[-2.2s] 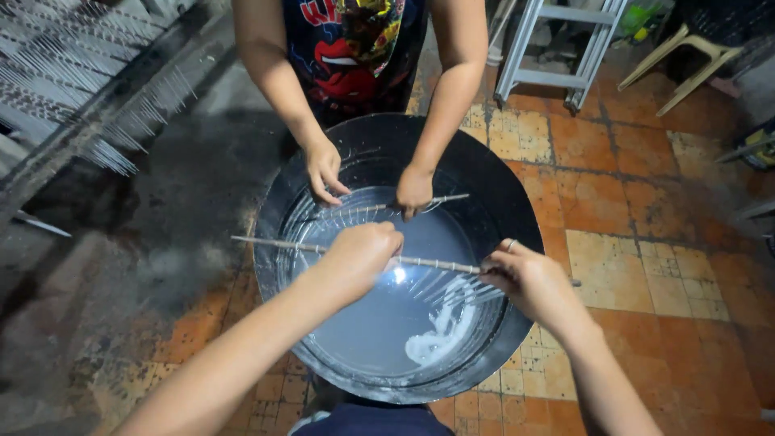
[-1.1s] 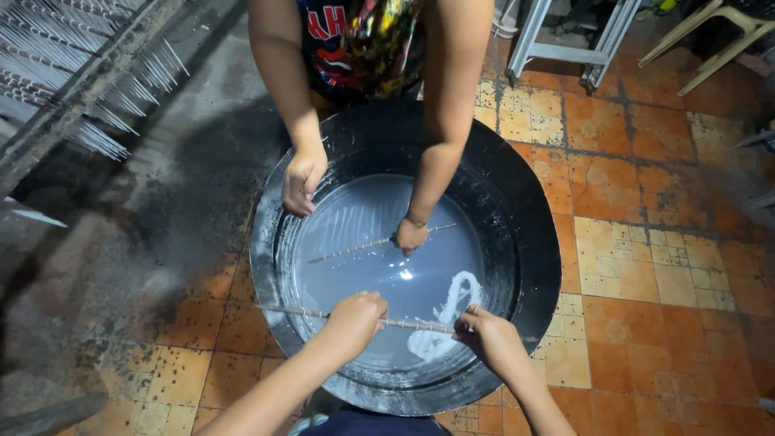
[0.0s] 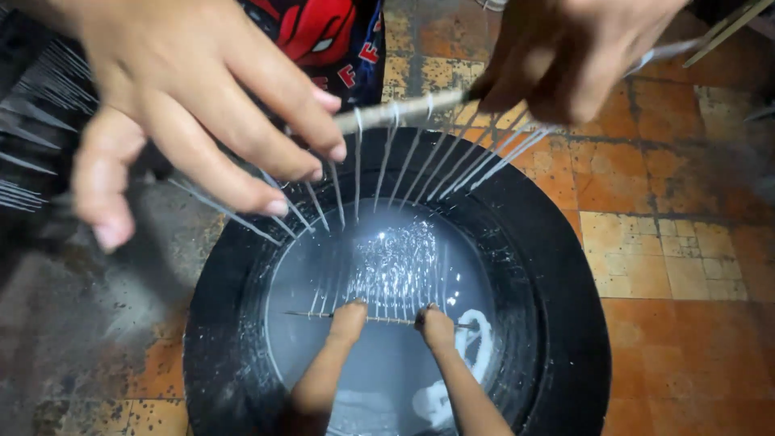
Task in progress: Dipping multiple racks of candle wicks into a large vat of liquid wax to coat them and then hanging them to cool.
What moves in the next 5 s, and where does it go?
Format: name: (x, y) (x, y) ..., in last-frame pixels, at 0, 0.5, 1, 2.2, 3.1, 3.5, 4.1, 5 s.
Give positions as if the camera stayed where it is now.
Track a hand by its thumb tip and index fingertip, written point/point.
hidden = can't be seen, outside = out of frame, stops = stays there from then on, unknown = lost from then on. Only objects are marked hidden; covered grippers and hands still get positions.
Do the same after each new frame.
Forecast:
wooden rod with hanging candle wicks: (385, 320) (383, 322) (391, 304) outside outside outside (386, 326) (382, 311)
left hand: (360, 315)/(360, 316) (356, 315)/(359, 319) (364, 296)/(363, 297) outside outside outside (369, 328)/(366, 323) (360, 309)/(359, 306)
right hand: (417, 322)/(419, 323) (413, 327)/(417, 325) (446, 311)/(451, 305) outside outside outside (446, 334)/(452, 331) (417, 313)/(420, 311)

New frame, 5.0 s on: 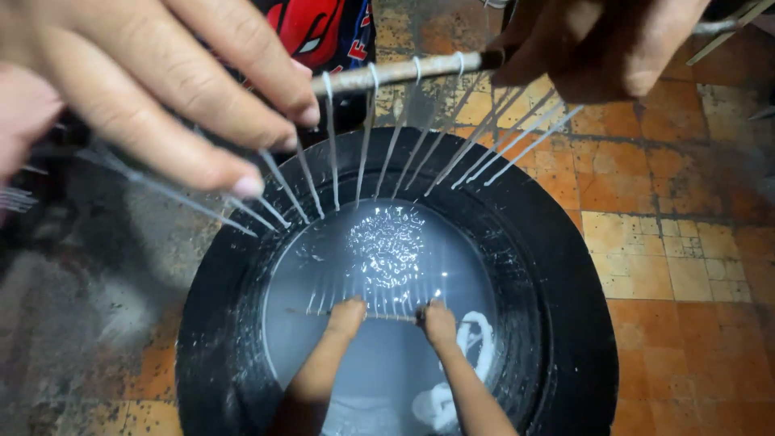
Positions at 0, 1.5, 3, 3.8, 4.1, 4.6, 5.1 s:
wooden rod with hanging candle wicks: (381, 316) hidden outside (383, 343) (381, 332) (380, 338) outside
left hand: (359, 314)/(358, 311) outside outside (364, 342)/(360, 339) (362, 335)/(359, 333) (364, 336)/(361, 330) outside

